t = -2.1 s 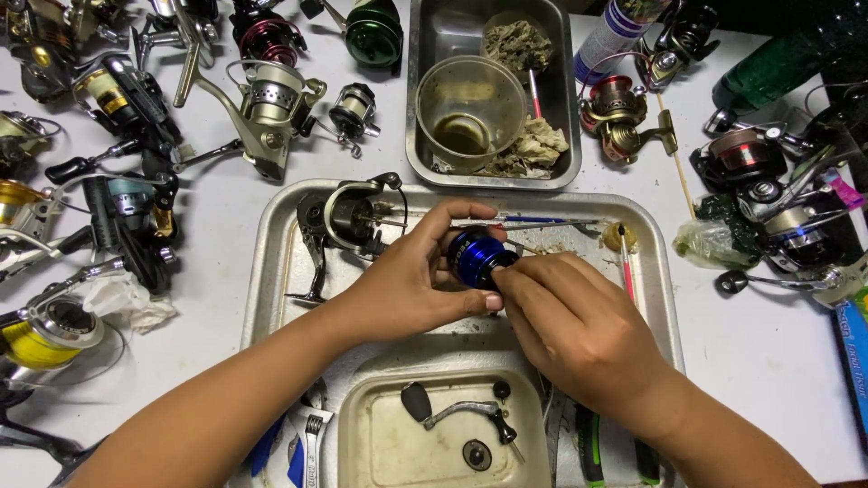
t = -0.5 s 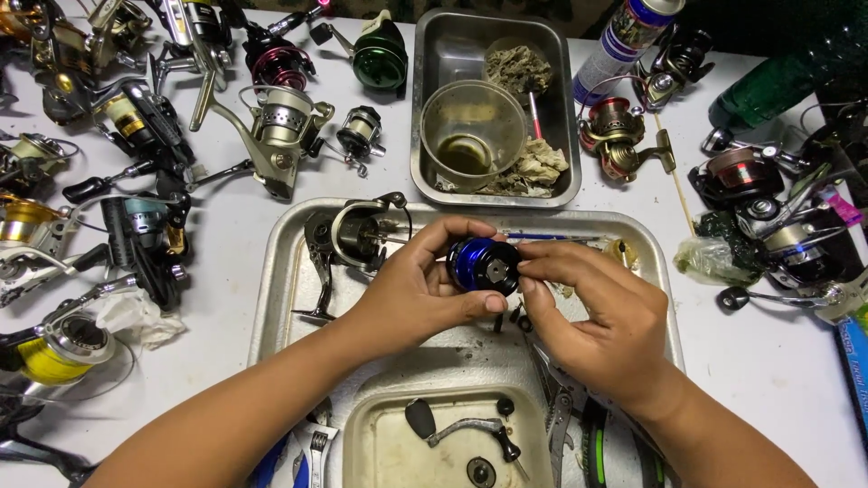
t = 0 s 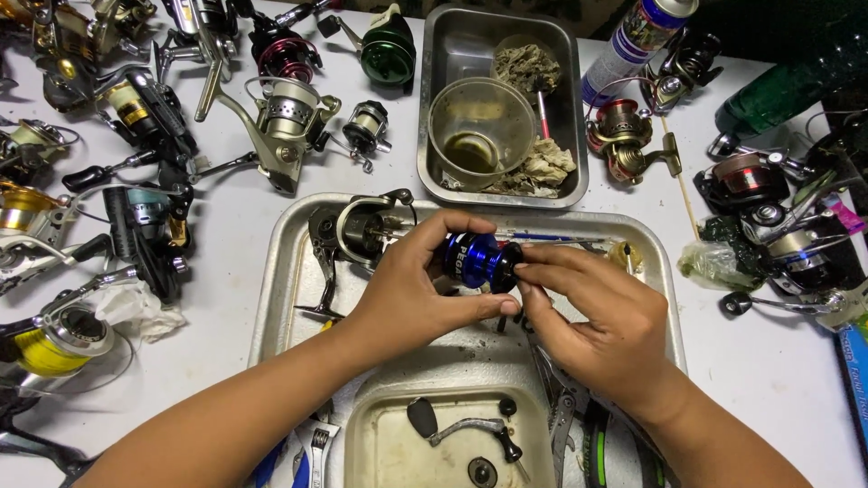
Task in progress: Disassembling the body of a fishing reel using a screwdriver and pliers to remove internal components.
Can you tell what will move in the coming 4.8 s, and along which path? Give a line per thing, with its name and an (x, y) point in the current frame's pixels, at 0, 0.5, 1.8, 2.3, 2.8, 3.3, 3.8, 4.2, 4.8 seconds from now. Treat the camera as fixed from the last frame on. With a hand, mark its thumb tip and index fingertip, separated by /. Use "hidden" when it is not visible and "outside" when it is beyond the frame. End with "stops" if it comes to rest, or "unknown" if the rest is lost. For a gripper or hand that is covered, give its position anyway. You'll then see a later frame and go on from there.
long screwdriver with pink handle: hidden hidden hidden hidden (577, 338) (573, 333) (582, 327) (800, 222) (659, 338)
left hand: (513, 309)/(490, 236) (515, 309)/(484, 235) (508, 295)/(471, 230) (502, 283)/(477, 219) (492, 281)/(494, 215) (492, 282)/(501, 226) (502, 297)/(507, 221) (500, 302)/(506, 241) (500, 301)/(507, 250)
right hand: (527, 283)/(520, 274) (524, 288)/(513, 269) (521, 300)/(499, 254) (523, 296)/(512, 247) (630, 332)/(624, 326) (608, 371)/(617, 359) (624, 383)/(618, 363) (708, 283)/(706, 270) (537, 298)/(562, 302)

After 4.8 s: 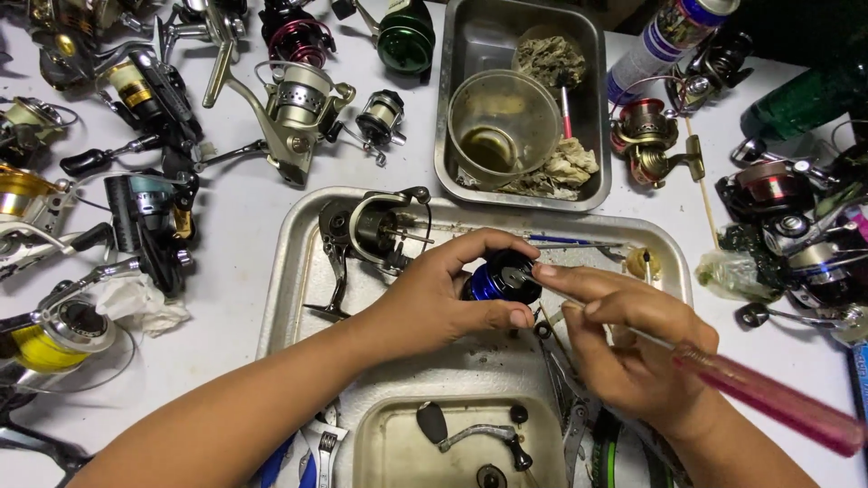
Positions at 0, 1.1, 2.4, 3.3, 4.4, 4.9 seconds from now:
long screwdriver with pink handle: (698, 363) (623, 412) (722, 324) (695, 352) (766, 262) (792, 289)
left hand: (526, 314)/(533, 258) (528, 315)/(532, 261) (538, 327)/(537, 259) (536, 325)/(534, 251) (533, 308)/(529, 239) (531, 307)/(531, 247)
right hand: (566, 312)/(593, 319) (538, 337)/(546, 322) (591, 303)/(619, 296) (571, 305)/(597, 309) (636, 263)/(635, 248) (651, 277)/(645, 255)

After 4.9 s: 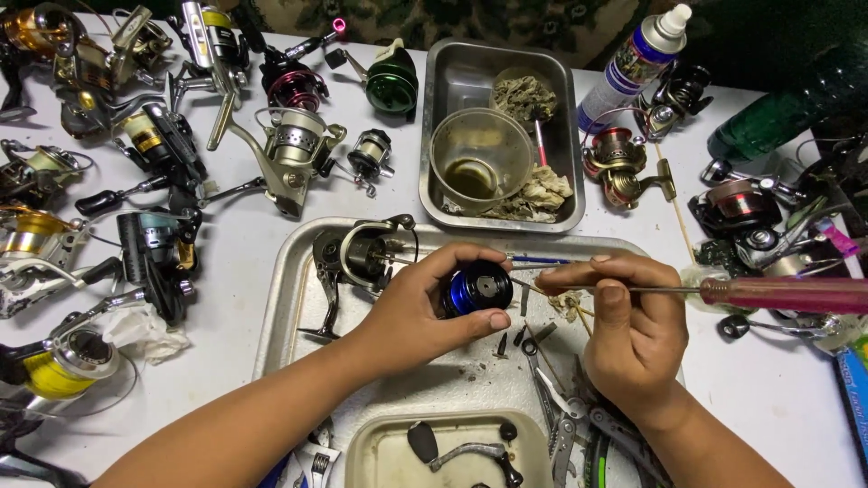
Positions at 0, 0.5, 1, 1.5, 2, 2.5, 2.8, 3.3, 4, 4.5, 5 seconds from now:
blue and black reel spool: (477, 289) (481, 288) (481, 293) (484, 297) (479, 293) (475, 293) (481, 304) (489, 308) (500, 271) (516, 260) (543, 274)
long screwdriver with pink handle: (722, 291) (769, 252) (654, 379) (617, 349) (589, 367) (581, 386) stops
left hand: (505, 321)/(505, 266) (497, 321)/(512, 254) (493, 325)/(518, 249) (496, 328)/(522, 256) (495, 324)/(516, 248) (498, 331)/(501, 233) (498, 343)/(506, 237) (502, 347)/(518, 260) (512, 323)/(552, 260) (519, 310)/(583, 244) (539, 307)/(580, 250)
right hand: (610, 289)/(604, 269) (645, 281)/(624, 264) (656, 422)/(649, 384) (627, 403)/(635, 394) (623, 420)/(645, 417) (639, 408)/(634, 409) (622, 350)/(597, 290) (500, 350)/(496, 317) (549, 332)/(517, 293) (567, 315)/(549, 290) (553, 306)/(539, 239)

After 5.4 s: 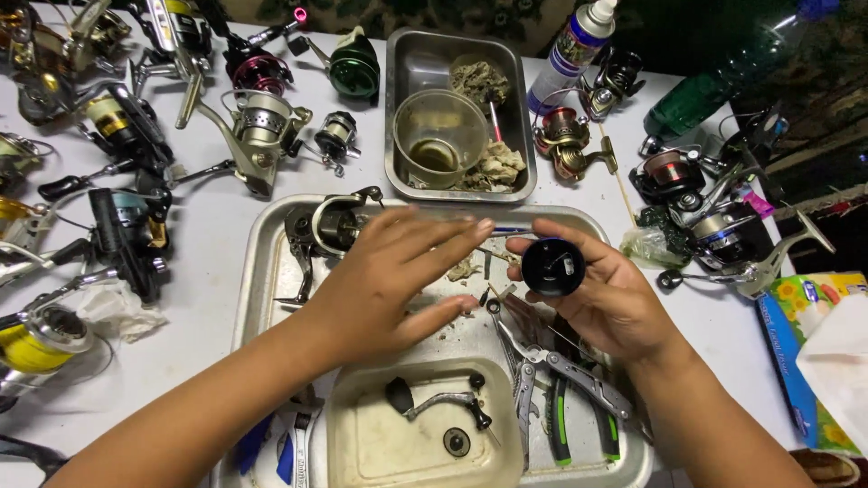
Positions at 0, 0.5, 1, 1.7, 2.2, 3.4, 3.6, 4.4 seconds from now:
blue and black reel spool: (552, 266) (533, 274) (499, 273) (395, 477) (396, 460) stops
reel crank handle with black knob: (439, 399) (439, 399) (439, 399) (439, 399) (439, 399) (472, 296) (470, 281) (488, 247)
left hand: (473, 307)/(488, 228) (428, 285)/(485, 233) (385, 279)/(429, 203) (342, 253)/(347, 194) (328, 228)/(341, 197) (455, 296)/(465, 272) (454, 267)/(462, 250) (455, 237)/(462, 217)
right hand: (573, 281)/(536, 226) (548, 290)/(521, 234) (490, 310)/(483, 250) outside/(363, 481) (470, 413)/(450, 379) (508, 300)/(474, 307) (514, 306)/(484, 288) (543, 245)/(520, 246)

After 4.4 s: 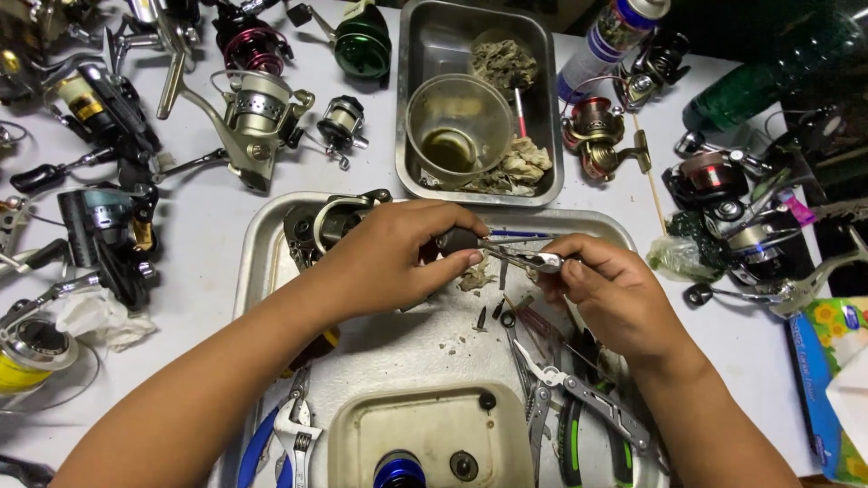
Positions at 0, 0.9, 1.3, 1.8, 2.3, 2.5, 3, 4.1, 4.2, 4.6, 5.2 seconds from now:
long screwdriver with pink handle: (553, 336) (553, 336) (553, 336) (553, 336) (553, 336) (554, 334) (702, 298) (655, 236) (649, 236) (638, 247) (639, 251)
reel crank handle with black knob: (505, 253) (508, 231) (487, 224) (424, 216) (468, 246) (470, 248) (481, 260) (495, 279) (493, 280) (498, 282) (499, 286)
left hand: (475, 259)/(484, 236) (470, 262)/(483, 222) (462, 210)/(479, 192) (424, 176)/(437, 195) (472, 247)/(493, 243) (472, 246)/(492, 244) (485, 267)/(485, 276) (484, 300)/(487, 290) (482, 299)/(473, 291) (480, 290)/(462, 292) (479, 289)/(457, 297)
right hand: (570, 264)/(543, 261) (583, 224)/(548, 207) (524, 286)/(499, 284) (607, 304)/(597, 294) (611, 386)/(613, 382) (617, 387)/(607, 380) (676, 368)/(668, 367) (532, 263)/(543, 256) (529, 263)/(540, 256) (521, 266)/(532, 262) (523, 267)/(535, 265)

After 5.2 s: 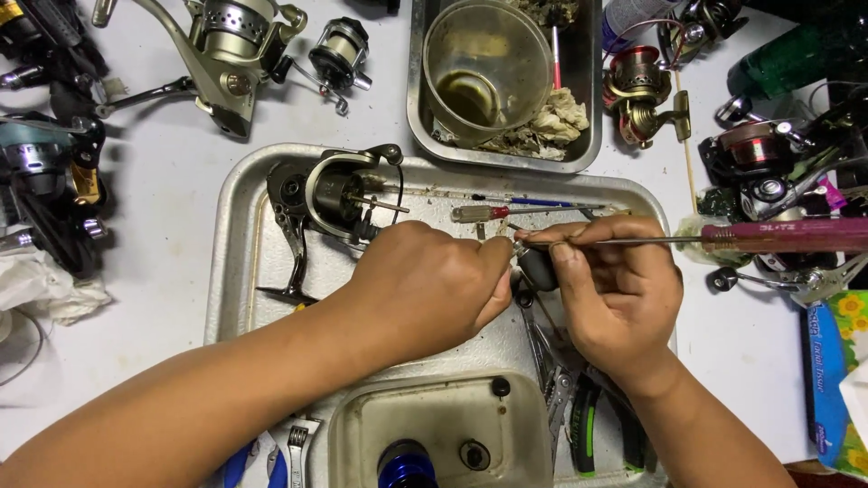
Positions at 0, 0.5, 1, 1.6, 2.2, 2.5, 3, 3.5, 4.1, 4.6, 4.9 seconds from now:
long screwdriver with pink handle: (716, 239) (693, 243) (687, 265) (696, 274) (698, 284) (690, 290) (687, 279) (710, 284) (714, 286) (726, 274) (697, 279)
left hand: (503, 269)/(475, 275) (497, 272)/(473, 275) (496, 269)/(474, 277) (500, 273)/(476, 278) (478, 260)/(469, 283) (469, 257)/(467, 284) (465, 254)/(462, 284) (483, 261)/(459, 287) (501, 266)/(463, 282) (500, 259)/(462, 281) (496, 265)/(468, 270)
right hand: (563, 248)/(579, 246) (547, 259)/(560, 251) (546, 261)/(555, 256) (548, 267)/(562, 258) (548, 269)/(561, 263) (548, 269)/(553, 263) (545, 269)/(552, 260) (552, 268)/(569, 263) (562, 263)/(575, 261) (564, 259)/(582, 257) (545, 260)/(560, 258)

